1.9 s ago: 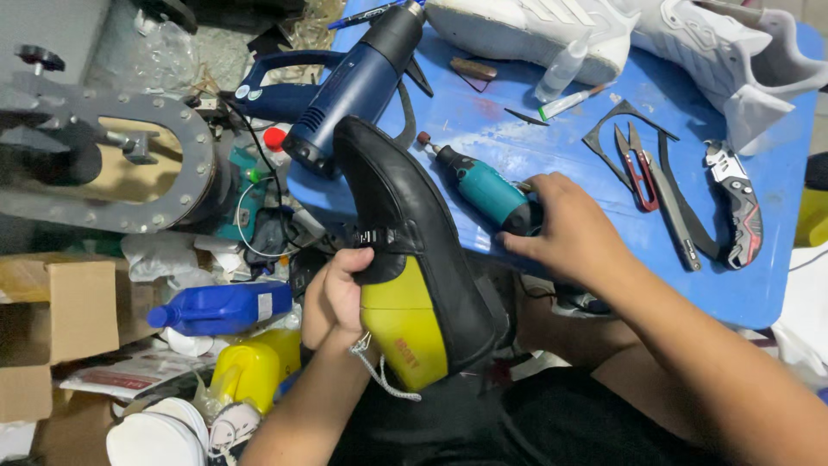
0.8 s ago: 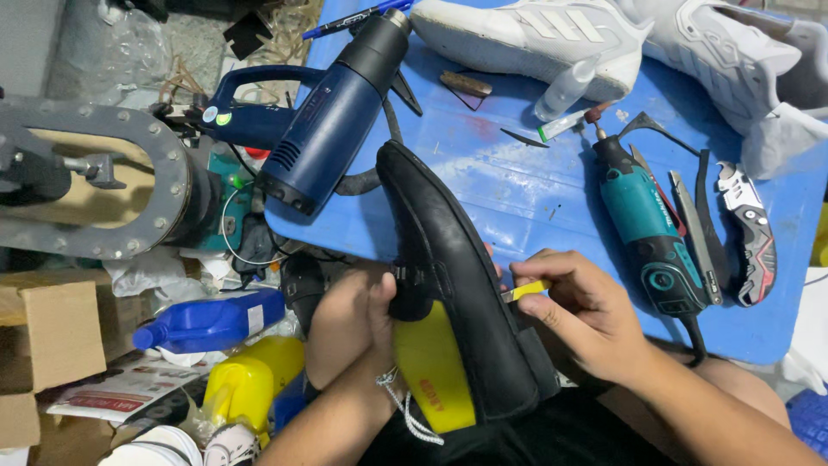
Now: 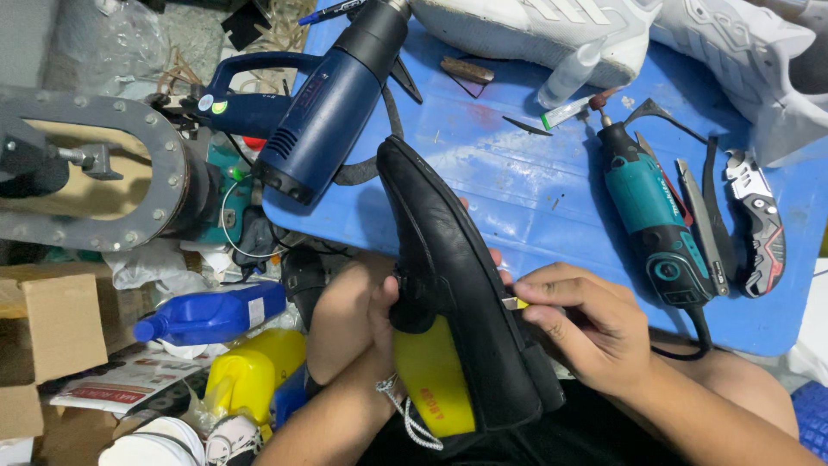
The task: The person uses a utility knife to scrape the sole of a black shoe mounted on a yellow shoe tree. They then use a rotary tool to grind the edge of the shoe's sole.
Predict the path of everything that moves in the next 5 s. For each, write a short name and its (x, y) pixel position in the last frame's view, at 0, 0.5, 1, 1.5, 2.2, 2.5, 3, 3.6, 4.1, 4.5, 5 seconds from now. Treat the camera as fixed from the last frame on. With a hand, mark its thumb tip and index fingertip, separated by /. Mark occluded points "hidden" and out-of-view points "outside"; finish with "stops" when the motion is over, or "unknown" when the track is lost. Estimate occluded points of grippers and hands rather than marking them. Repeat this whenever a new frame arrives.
yellow utility knife: (519, 304) (518, 311) (519, 317) (519, 318) (520, 320) (526, 314) (530, 328) (526, 340) (526, 339) (583, 323) (563, 300)
left hand: (386, 280)/(459, 212) (385, 284)/(462, 219) (387, 289)/(464, 220) (391, 295)/(471, 216) (392, 301)/(477, 228) (403, 307)/(485, 265) (397, 296)/(478, 223) (392, 301)/(476, 227) (390, 301)/(484, 267) (408, 299)/(476, 269) (422, 306)/(478, 278)
right hand: (531, 313)/(525, 290) (529, 318)/(524, 297) (527, 322)/(528, 302) (526, 323)/(527, 301) (526, 324)/(530, 302) (531, 320)/(536, 299) (537, 329)/(540, 309) (530, 341)/(531, 316) (528, 341)/(524, 312) (525, 312)/(530, 294) (527, 308)/(535, 290)

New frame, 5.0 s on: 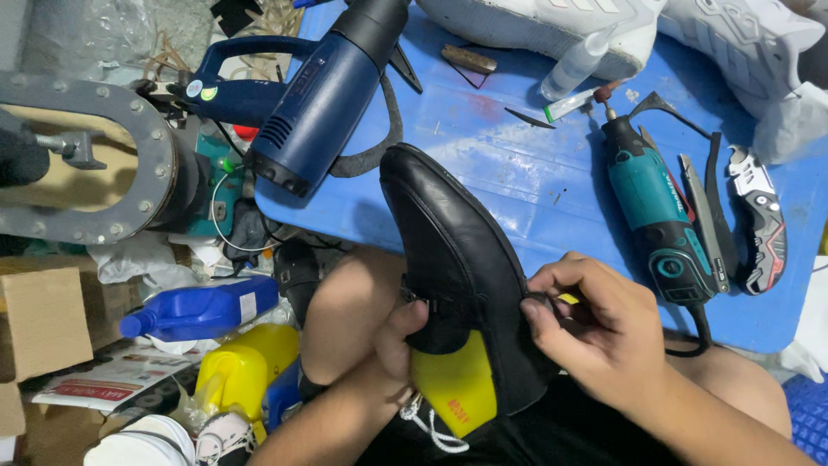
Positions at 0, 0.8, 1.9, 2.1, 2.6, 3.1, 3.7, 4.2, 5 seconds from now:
yellow utility knife: (567, 299) (563, 279) (522, 304) (521, 305) (521, 306) (549, 309) (585, 284) (603, 262) (522, 308)
left hand: (422, 304)/(479, 275) (422, 291)/(479, 274) (396, 285)/(484, 250) (395, 287)/(485, 255) (396, 292)/(486, 256) (391, 298)/(481, 258) (414, 306)/(479, 278) (414, 298)/(478, 276) (399, 298)/(494, 259)
right hand: (529, 306)/(538, 288) (534, 291)/(538, 285) (535, 317)/(530, 291) (535, 318)/(532, 297) (532, 319)/(530, 300) (543, 326)/(550, 291) (561, 292)/(560, 280) (571, 271)/(572, 266) (536, 323)/(542, 306)

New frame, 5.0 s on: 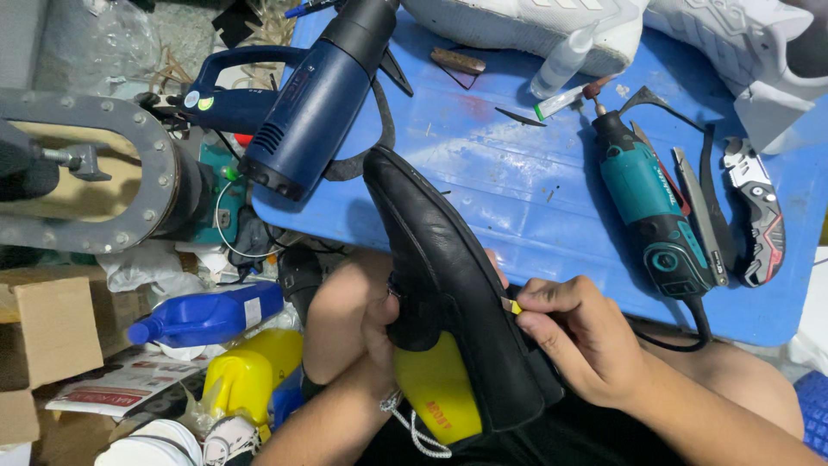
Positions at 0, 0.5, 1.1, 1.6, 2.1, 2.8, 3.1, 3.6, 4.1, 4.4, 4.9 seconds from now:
left hand: (387, 298)/(484, 259) (388, 301)/(483, 260) (391, 300)/(486, 256) (395, 296)/(473, 267) (392, 293)/(472, 267) (400, 301)/(472, 279) (400, 302)/(469, 278) (404, 304)/(472, 279) (404, 305)/(473, 280) (407, 303)/(475, 280) (411, 302)/(477, 283)

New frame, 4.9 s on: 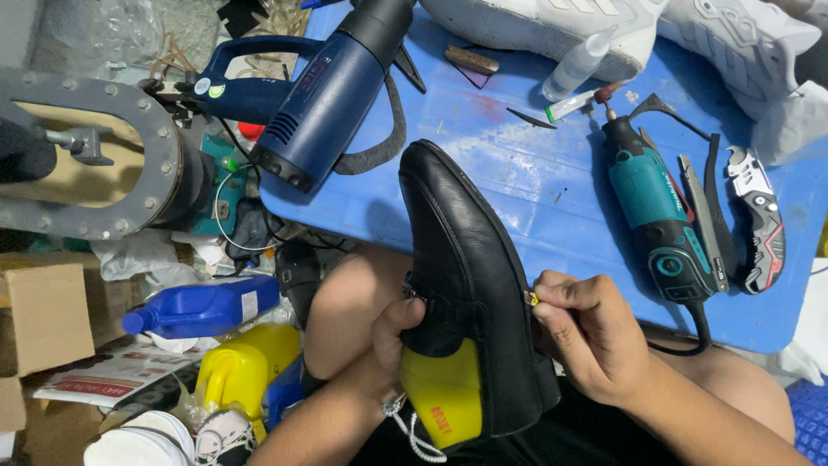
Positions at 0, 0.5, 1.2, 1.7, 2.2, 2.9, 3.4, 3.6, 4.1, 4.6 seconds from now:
black loafer on yellow shoe tree: (468, 298) (469, 297) (472, 298) (490, 313) (477, 314) (475, 292) (484, 294) (475, 291) (492, 319) (483, 311)
yellow utility knife: (533, 299) (534, 297) (537, 297) (592, 269) (575, 313) (598, 289) (578, 271) (565, 281) (565, 317) (544, 303)
left hand: (419, 301)/(484, 283) (420, 301)/(484, 282) (425, 308)/(486, 287) (452, 341)/(499, 279) (414, 301)/(499, 275) (432, 317)/(482, 274) (443, 310)/(484, 245) (475, 306)/(452, 214) (469, 334)/(475, 218) (465, 322)/(456, 217)
right hand: (541, 316)/(550, 301) (543, 315)/(551, 299) (545, 314)/(552, 298) (589, 286)/(605, 269) (538, 342)/(543, 306) (572, 307)/(571, 296) (555, 300)/(546, 260) (539, 308)/(535, 269) (570, 331)/(582, 304) (550, 317)/(551, 291)

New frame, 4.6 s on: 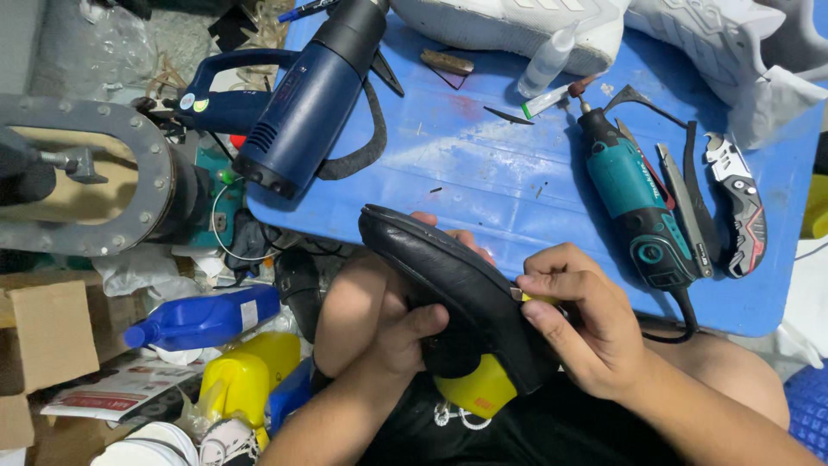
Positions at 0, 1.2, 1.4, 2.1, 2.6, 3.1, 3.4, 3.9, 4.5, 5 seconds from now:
left hand: (444, 316)/(435, 217) (458, 331)/(439, 224) (455, 333)/(438, 223) (463, 340)/(447, 230) (468, 346)/(453, 236) (477, 354)/(462, 243) (475, 346)/(457, 238) (476, 345)/(453, 241) (478, 351)/(452, 244) (467, 348)/(452, 239)

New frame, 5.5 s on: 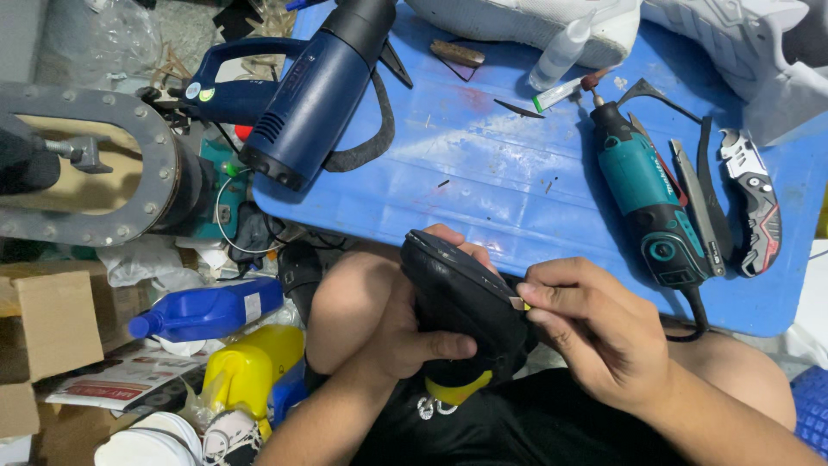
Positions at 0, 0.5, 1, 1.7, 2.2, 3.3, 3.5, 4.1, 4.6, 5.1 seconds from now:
black loafer on yellow shoe tree: (466, 311) (466, 312) (469, 312) (470, 315) (467, 313) (470, 316) (471, 316) (473, 317) (477, 320) (478, 323)
left hand: (475, 352)/(461, 240) (481, 357)/(471, 246) (480, 357)/(465, 243) (477, 355)/(471, 244) (475, 350)/(466, 239) (478, 358)/(472, 243) (479, 357)/(471, 245) (482, 356)/(477, 247) (484, 359)/(480, 248) (486, 362)/(485, 254)

